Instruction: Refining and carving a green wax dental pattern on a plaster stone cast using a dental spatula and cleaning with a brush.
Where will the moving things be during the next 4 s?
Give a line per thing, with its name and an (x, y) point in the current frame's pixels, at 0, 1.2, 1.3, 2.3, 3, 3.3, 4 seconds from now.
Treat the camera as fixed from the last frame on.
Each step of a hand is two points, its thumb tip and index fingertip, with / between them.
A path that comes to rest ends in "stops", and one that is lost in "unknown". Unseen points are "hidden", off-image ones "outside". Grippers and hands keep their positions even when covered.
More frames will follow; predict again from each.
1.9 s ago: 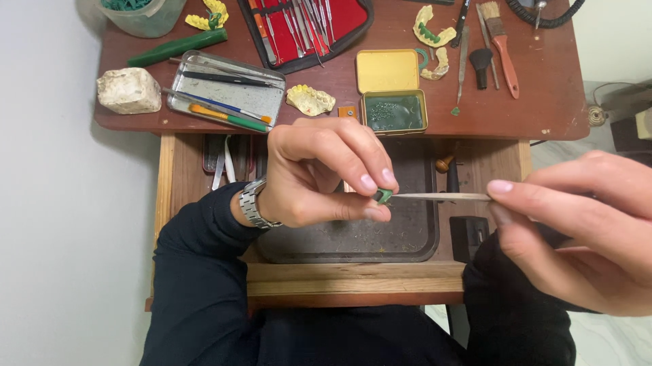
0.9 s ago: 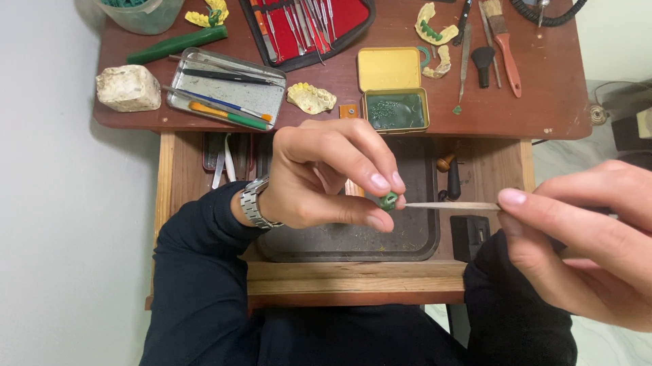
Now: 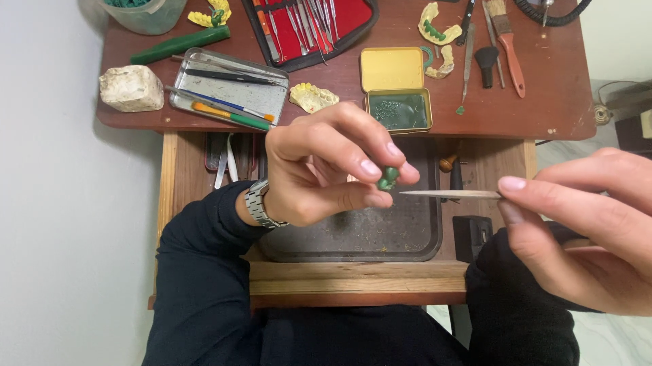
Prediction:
small green wax pattern: (388, 179) (381, 186) (383, 185) (379, 190) stops
pointed metal needle file: (455, 194) (435, 197) (436, 198) (429, 200) (427, 200) (438, 202) (438, 208)
left hand: (385, 203)/(368, 177) (379, 187)/(371, 189) (381, 186)/(373, 189) (382, 189)/(369, 193) (379, 192)/(368, 191) (381, 193)/(359, 179) (377, 192)/(366, 198)
right hand: (509, 211)/(513, 183) (487, 219)/(479, 200) (487, 217)/(480, 202) (482, 221)/(473, 204) (478, 226)/(469, 203) (493, 224)/(489, 201) (497, 233)/(485, 203)

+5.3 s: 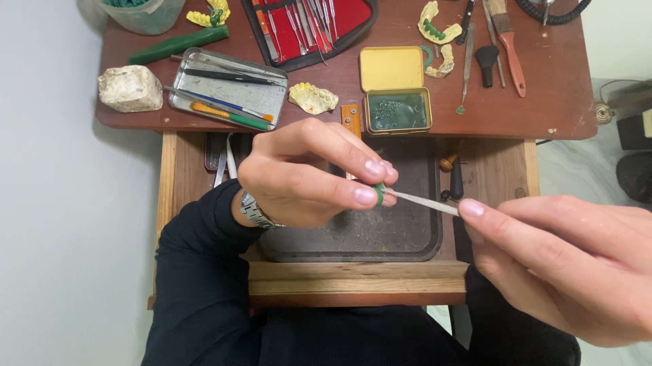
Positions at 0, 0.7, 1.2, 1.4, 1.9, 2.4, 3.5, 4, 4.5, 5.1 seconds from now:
pointed metal needle file: (426, 202) (424, 204) (424, 206) (423, 207) (458, 211) (453, 210) (427, 208) (421, 205) (419, 205) (416, 203)
left hand: (379, 189)/(371, 199) (382, 192)/(368, 199) (382, 197)/(365, 201) (383, 196)/(369, 201) (378, 197)/(362, 202) (377, 205)/(354, 197) (375, 199)/(369, 209) (382, 204)/(369, 206) (374, 196)/(361, 204) (372, 204)/(356, 196)
right hand: (481, 241)/(468, 206) (482, 240)/(467, 209) (481, 245)/(469, 210) (482, 244)/(464, 209) (508, 240)/(511, 211) (493, 225)/(499, 210) (477, 228)/(465, 211) (471, 230)/(460, 208) (472, 231)/(461, 209) (466, 228)/(456, 205)

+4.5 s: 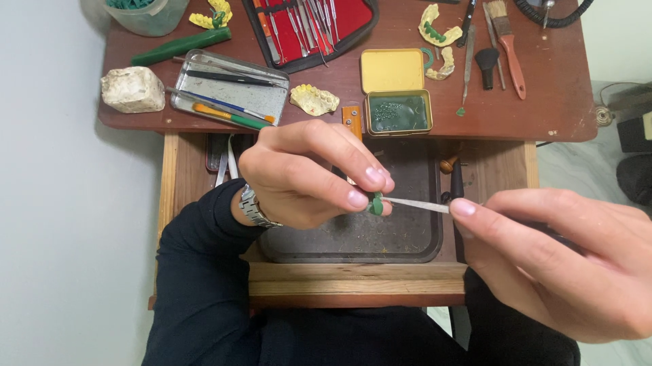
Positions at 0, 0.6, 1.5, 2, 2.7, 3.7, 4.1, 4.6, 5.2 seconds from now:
small green wax pattern: (375, 203) (371, 202) (373, 190) (374, 184) (379, 189) (385, 185) (388, 183) stops
pointed metal needle file: (419, 204) (415, 202) (437, 202) (426, 197) (427, 194) (428, 189) (426, 186) (427, 186) (433, 191)
left hand: (373, 195)/(360, 203) (371, 203)/(355, 195) (372, 199)/(349, 194) (371, 198)/(351, 192) (378, 214)/(357, 198) (387, 207)/(363, 183) (389, 205)/(368, 178) stops
right hand: (471, 230)/(460, 208) (465, 227)/(455, 204) (485, 219)/(484, 194) (476, 215)/(474, 190) (480, 218)/(472, 188) (481, 210)/(468, 178) (480, 212)/(467, 178) (476, 215)/(464, 180) (489, 220)/(475, 186)

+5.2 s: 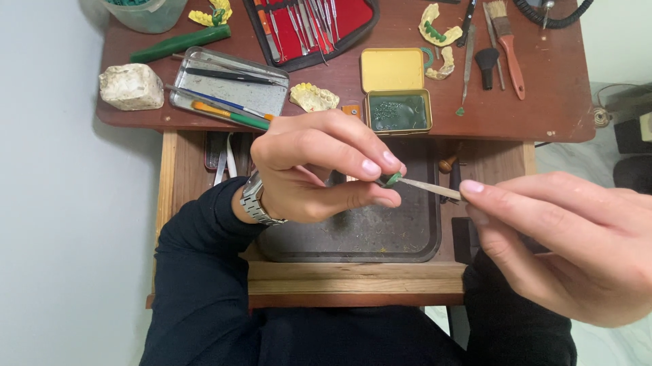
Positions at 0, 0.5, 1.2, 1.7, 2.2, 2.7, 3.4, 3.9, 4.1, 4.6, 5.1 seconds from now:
small green wax pattern: (391, 179) (389, 180) (390, 184) (388, 188) (389, 191) (391, 190) (387, 188) (385, 188) (384, 190) (382, 184) (382, 172)
pointed metal needle file: (433, 189) (457, 191) (448, 197) (447, 198) (445, 197) (427, 198) (420, 194) (423, 191) (424, 193) (531, 67) (471, 19)
left hand: (392, 204)/(372, 172) (386, 209)/(374, 176) (392, 216)/(374, 182) (391, 217)/(372, 183) (387, 219)/(374, 189) (394, 217)/(377, 197) (389, 214)/(373, 192) (388, 214)/(370, 188) (389, 216)/(370, 190) (385, 211)/(371, 182) (386, 199)/(370, 168)
right hand: (488, 218)/(475, 184) (507, 216)/(502, 183) (505, 227)/(494, 190) (501, 223)/(491, 190) (497, 217)/(488, 192) (479, 224)/(466, 197) (470, 223)/(459, 195) (478, 221)/(464, 194) (475, 219)/(465, 194) (563, 99)/(579, 65) (501, 42)/(498, 29)

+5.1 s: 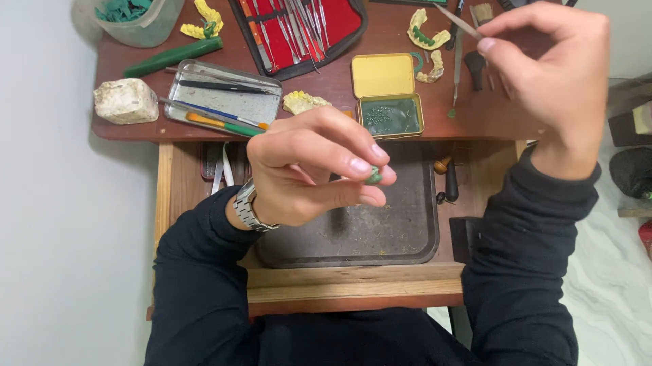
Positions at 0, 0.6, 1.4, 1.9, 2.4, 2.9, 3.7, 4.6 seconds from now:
pointed metal needle file: (461, 23) (443, 186) (432, 177) (429, 179) (423, 181) (424, 179) (420, 176) (482, 172)
left hand: (379, 202)/(360, 173) (376, 205)/(370, 178) (382, 212)/(376, 172) (381, 207)/(365, 184) (379, 209)/(365, 186) (374, 204)/(360, 181) (374, 199)/(359, 178) (358, 173)/(358, 154)
right hand: (490, 45)/(486, 32) (478, 186)/(485, 179) (479, 190)/(468, 180) (477, 195)/(466, 182) (472, 191)/(460, 181) (474, 184)/(460, 180) (464, 181)/(456, 175) (518, 187)/(527, 177)

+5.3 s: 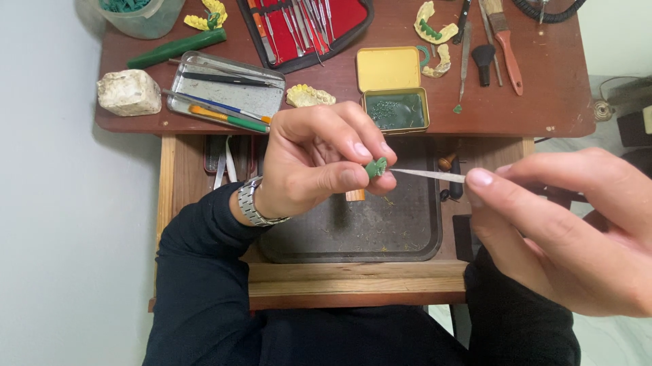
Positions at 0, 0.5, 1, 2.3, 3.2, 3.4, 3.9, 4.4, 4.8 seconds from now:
small green wax pattern: (376, 168) (382, 168) (382, 165) (388, 177) (387, 185) (386, 184) (383, 183) stops
pointed metal needle file: (432, 175) (426, 172) (428, 170) (432, 179) (425, 187) (422, 186) (423, 187) (420, 188) (424, 193)
left hand: (363, 182)/(355, 160) (368, 182)/(360, 161) (368, 179)/(361, 154) (385, 205)/(370, 179) (386, 203)/(363, 189) (387, 203)/(365, 189) (386, 202)/(362, 188) (382, 204)/(358, 190) (384, 208)/(359, 192)
right hand: (484, 185)/(473, 178) (474, 180)/(464, 171) (478, 178)/(467, 172) (481, 198)/(475, 179) (473, 198)/(464, 185) (468, 202)/(461, 186) (468, 204)/(463, 184) (463, 197)/(457, 186) (468, 203)/(465, 193)

